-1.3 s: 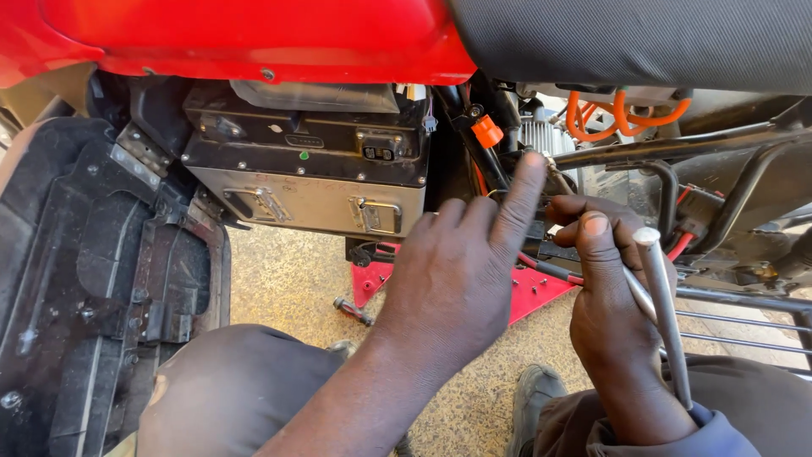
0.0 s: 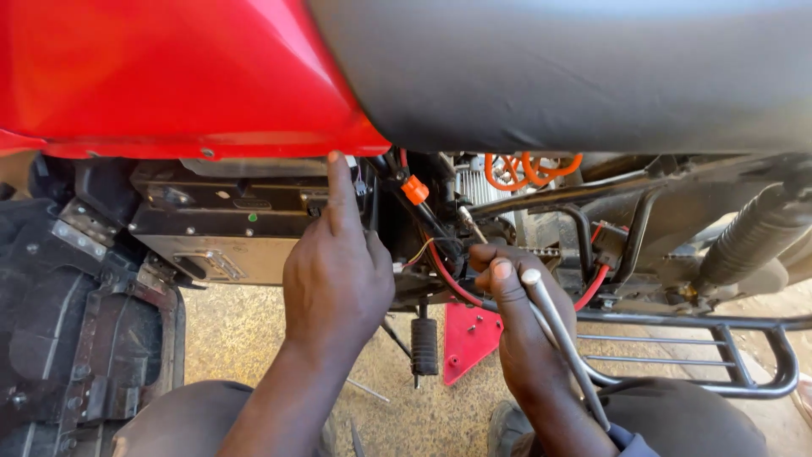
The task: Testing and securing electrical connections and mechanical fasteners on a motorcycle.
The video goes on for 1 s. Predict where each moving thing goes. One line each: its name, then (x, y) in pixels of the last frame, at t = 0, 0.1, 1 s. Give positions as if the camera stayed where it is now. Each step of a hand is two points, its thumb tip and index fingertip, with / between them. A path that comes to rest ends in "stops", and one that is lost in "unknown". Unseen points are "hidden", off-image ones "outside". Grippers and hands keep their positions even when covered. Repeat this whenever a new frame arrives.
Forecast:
left hand: (373, 243)/(333, 162) (381, 248)/(354, 165) (416, 257)/(424, 190)

